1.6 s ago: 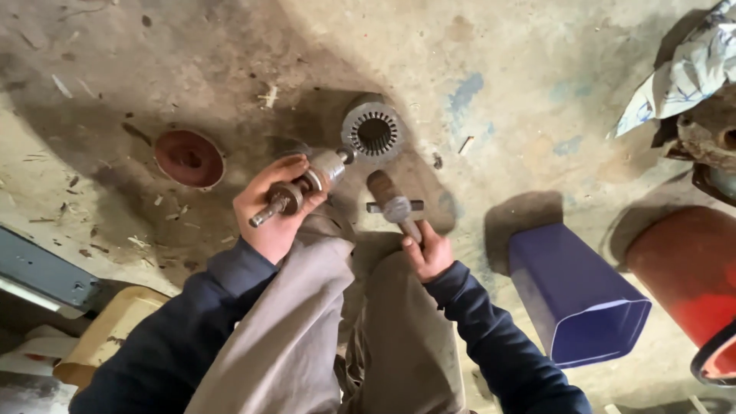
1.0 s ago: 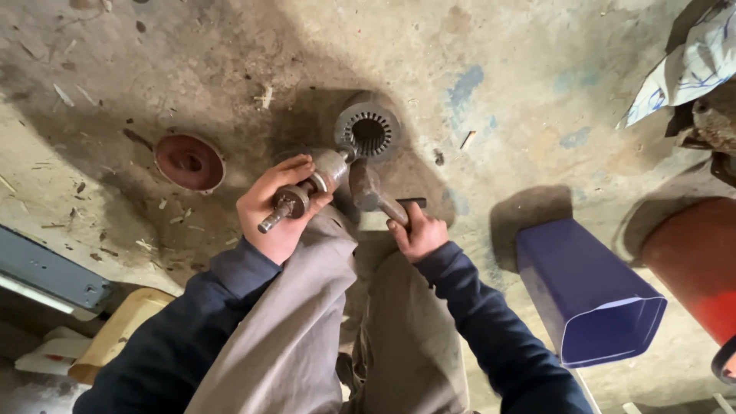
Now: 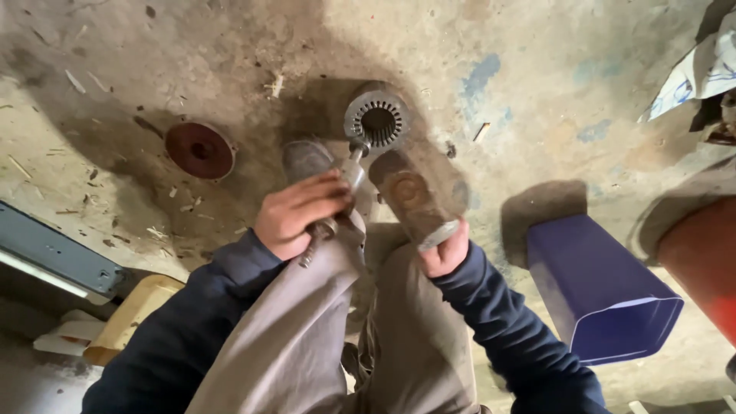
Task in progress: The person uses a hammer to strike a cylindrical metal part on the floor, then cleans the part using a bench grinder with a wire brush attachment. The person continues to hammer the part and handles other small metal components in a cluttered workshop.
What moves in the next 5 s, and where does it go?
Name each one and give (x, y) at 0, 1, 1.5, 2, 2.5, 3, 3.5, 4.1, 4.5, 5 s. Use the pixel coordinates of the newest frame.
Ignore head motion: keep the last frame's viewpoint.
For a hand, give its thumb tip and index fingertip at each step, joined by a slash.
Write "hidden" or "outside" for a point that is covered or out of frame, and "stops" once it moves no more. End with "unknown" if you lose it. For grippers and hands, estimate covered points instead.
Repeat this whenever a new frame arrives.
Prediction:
metal motor rotor with shaft: (343, 190) (237, 199) (263, 217) (287, 235) (319, 240) (334, 238) (365, 244) (357, 263) (359, 262) (352, 253)
wooden-handled sledge hammer: (419, 213) (471, 172) (474, 162) stops
small ball bearing: (360, 146) (359, 142) (386, 169) (410, 193) (441, 226) (462, 234) (472, 242) (464, 239) stops
left hand: (336, 215)/(338, 191) (237, 209)/(215, 190) (280, 222)/(263, 200) (312, 237)/(295, 217) (338, 242)/(326, 225) (350, 238)/(343, 227) (375, 249)/(367, 238) (353, 270)/(350, 256) (352, 264)/(348, 252) (349, 263)/(343, 252)
right hand: (414, 231)/(410, 211) (473, 201)/(493, 193) (352, 153)/(349, 141) (424, 177)/(410, 171) (457, 212)/(442, 208) (468, 234)/(467, 227) (461, 234)/(467, 227) (376, 272)/(377, 261) (375, 275)/(373, 277) (414, 235)/(426, 228)

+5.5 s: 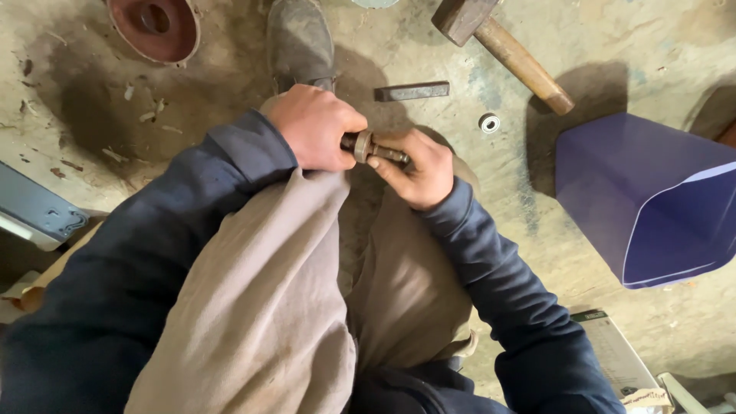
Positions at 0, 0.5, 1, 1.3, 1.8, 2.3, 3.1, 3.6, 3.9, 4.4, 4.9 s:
metal motor rotor with shaft: (354, 144) (351, 154) (353, 160) (353, 162) (351, 163) (350, 153) (329, 116) (303, 97) (273, 48) (261, 39) (256, 48)
left hand: (349, 156)/(341, 141) (352, 157)/(352, 139) (359, 157)/(364, 144) (357, 149)/(361, 142) (358, 145)/(358, 136) (362, 145)/(353, 126) (321, 111)/(318, 92) (312, 90)/(291, 81) (294, 35)/(252, 23) (261, 9)/(250, 8) (251, 34)/(232, 21)
right hand: (372, 162)/(380, 142) (369, 178)/(384, 174) (367, 188)/(381, 172) (363, 191)/(378, 164) (370, 173)/(365, 164) (358, 190)/(368, 182) (328, 155)/(334, 115) (308, 123)/(322, 92) (308, 109)/(327, 51) (316, 106)/(318, 83) (316, 107)/(316, 87)

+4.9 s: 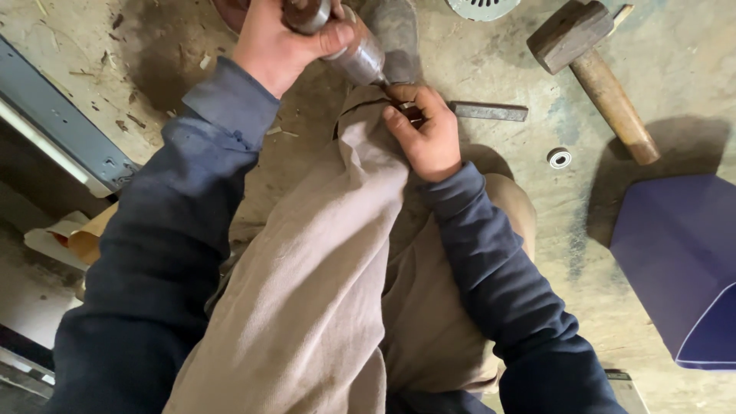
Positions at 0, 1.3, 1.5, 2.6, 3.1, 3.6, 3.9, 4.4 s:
metal motor rotor with shaft: (348, 44) (363, 115) (385, 209) (414, 231) (443, 214) (459, 245) (453, 243) (462, 190)
left hand: (347, 29)/(332, 13) (380, 155)/(377, 122) (383, 228)/(421, 211) (436, 280)/(435, 229) (478, 278)/(479, 213) (472, 255)/(471, 212) (469, 254)/(453, 208) (497, 238)/(456, 158)
right hand: (390, 112)/(394, 92) (386, 117)/(397, 83) (391, 133)/(390, 111) (397, 275)/(381, 243) (413, 224)/(406, 205) (477, 240)/(453, 209) (462, 225)/(441, 188) (461, 204)/(435, 167)

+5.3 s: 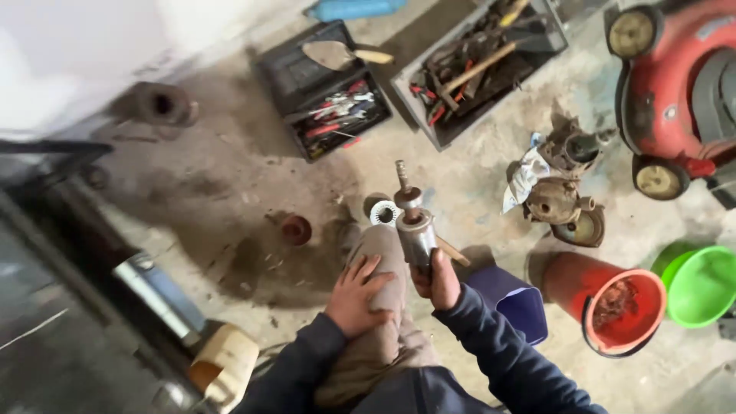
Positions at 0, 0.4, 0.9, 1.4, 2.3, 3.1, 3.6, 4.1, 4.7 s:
metal motor rotor with shaft: (415, 230) (452, 296) outside outside outside outside outside outside outside
left hand: (387, 318)/(391, 277) (390, 356)/(381, 325) (369, 388)/(361, 360) outside outside outside unknown
right hand: (443, 252)/(413, 266) (501, 303)/(441, 353) outside outside outside outside outside outside outside

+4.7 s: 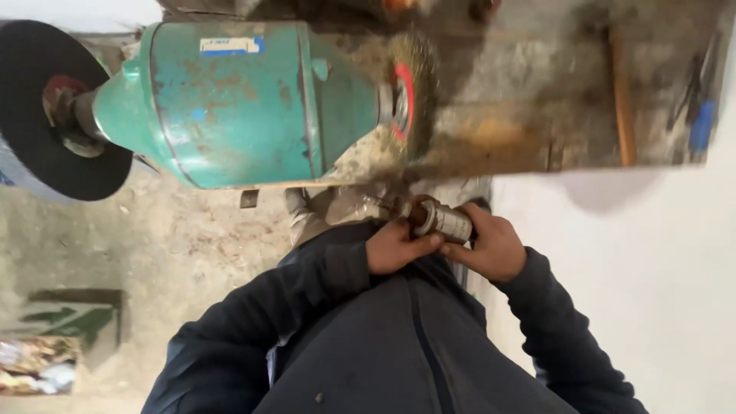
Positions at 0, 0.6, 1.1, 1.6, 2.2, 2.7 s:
metal motor rotor with shaft: (437, 220) (475, 150) (466, 151) (461, 146) (455, 143) (458, 150)
left hand: (436, 239)/(443, 221) (491, 148)/(476, 135) (480, 153)/(472, 147) (475, 146)/(460, 137) (474, 145)/(462, 131) (482, 146)/(469, 141)
right hand: (442, 246)/(455, 213) (488, 166)/(488, 123) (488, 171)/(483, 128) (479, 161)/(468, 126) (478, 148)/(481, 149) (487, 148)/(492, 155)

